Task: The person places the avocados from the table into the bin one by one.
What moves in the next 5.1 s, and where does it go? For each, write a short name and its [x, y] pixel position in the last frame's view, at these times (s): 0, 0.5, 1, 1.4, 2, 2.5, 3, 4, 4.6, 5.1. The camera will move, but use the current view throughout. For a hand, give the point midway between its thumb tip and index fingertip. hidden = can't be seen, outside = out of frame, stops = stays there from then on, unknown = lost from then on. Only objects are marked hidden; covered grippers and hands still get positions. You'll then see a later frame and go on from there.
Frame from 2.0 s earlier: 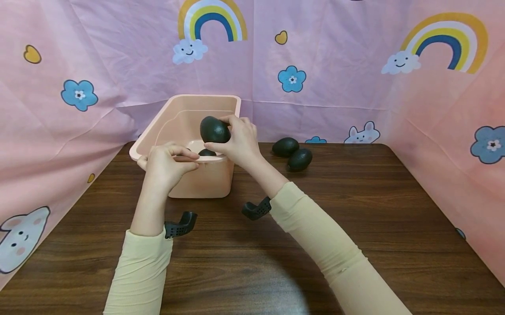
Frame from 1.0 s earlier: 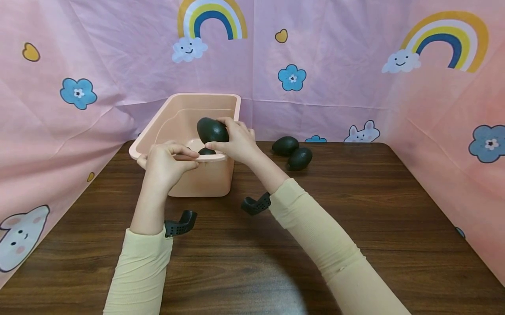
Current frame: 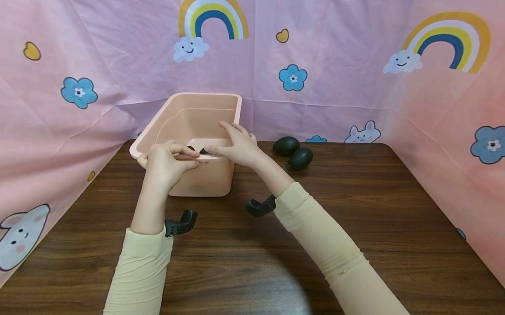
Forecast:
right hand: [205, 133] [210, 133] [215, 131] [225, 132] [239, 134] [253, 136] [264, 138] [278, 143] [282, 148] [286, 151]

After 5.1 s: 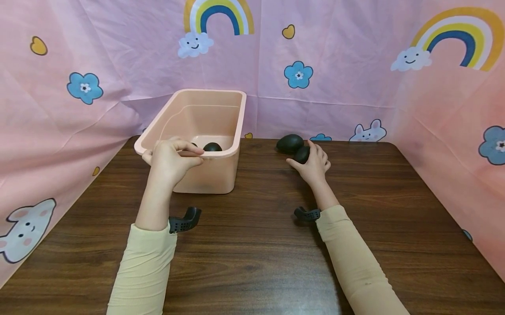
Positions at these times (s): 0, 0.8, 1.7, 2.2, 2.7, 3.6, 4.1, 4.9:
dark green avocado: [301, 155] [303, 155] [308, 157] [306, 155] [303, 152] [304, 147] [303, 144] [300, 138]
right hand: [290, 149] [293, 150] [295, 152] [294, 150] [293, 148] [291, 143] [291, 140] [287, 135]

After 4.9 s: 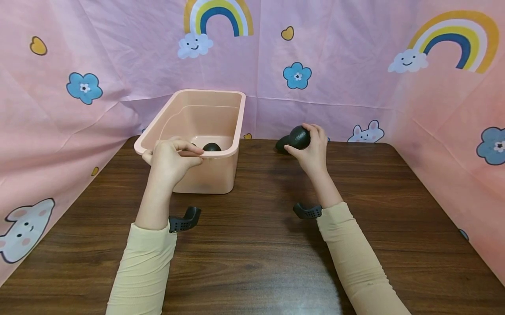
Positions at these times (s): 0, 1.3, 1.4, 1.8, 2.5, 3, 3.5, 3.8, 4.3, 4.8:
dark green avocado: [299, 137] [291, 131] [290, 130] [284, 130] [276, 129] [267, 125] [258, 123] [252, 123] [243, 125] [237, 123]
right hand: [286, 135] [278, 128] [277, 128] [271, 128] [262, 128] [254, 124] [244, 122] [237, 121] [229, 123] [222, 122]

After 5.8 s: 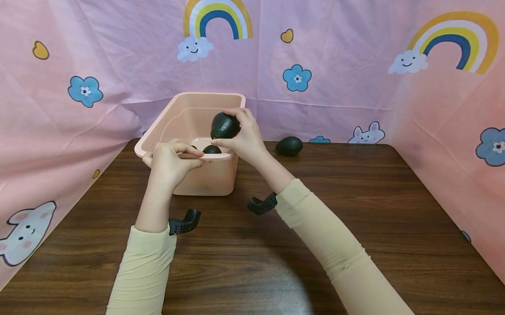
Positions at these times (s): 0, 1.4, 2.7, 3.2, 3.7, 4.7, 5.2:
dark green avocado: [225, 126] [222, 133] [208, 149] stops
right hand: [210, 127] [209, 129] [219, 127] [232, 125] [247, 125] unknown

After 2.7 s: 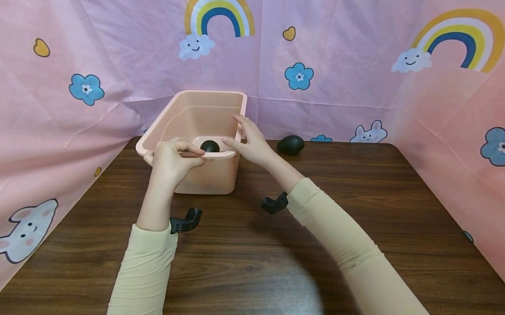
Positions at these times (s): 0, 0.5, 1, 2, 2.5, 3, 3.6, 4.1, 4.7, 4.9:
right hand: [220, 126] [234, 124] [249, 123] unknown

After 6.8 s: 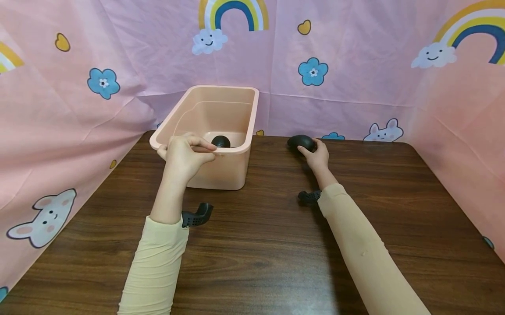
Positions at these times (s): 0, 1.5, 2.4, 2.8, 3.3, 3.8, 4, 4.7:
dark green avocado: [301, 144] [300, 143] [301, 138] [299, 136] [298, 133] [299, 128] [299, 128] [297, 123]
right hand: [297, 142] [296, 142] [297, 138] [296, 135] [296, 132] [296, 129] [296, 128] [294, 124]

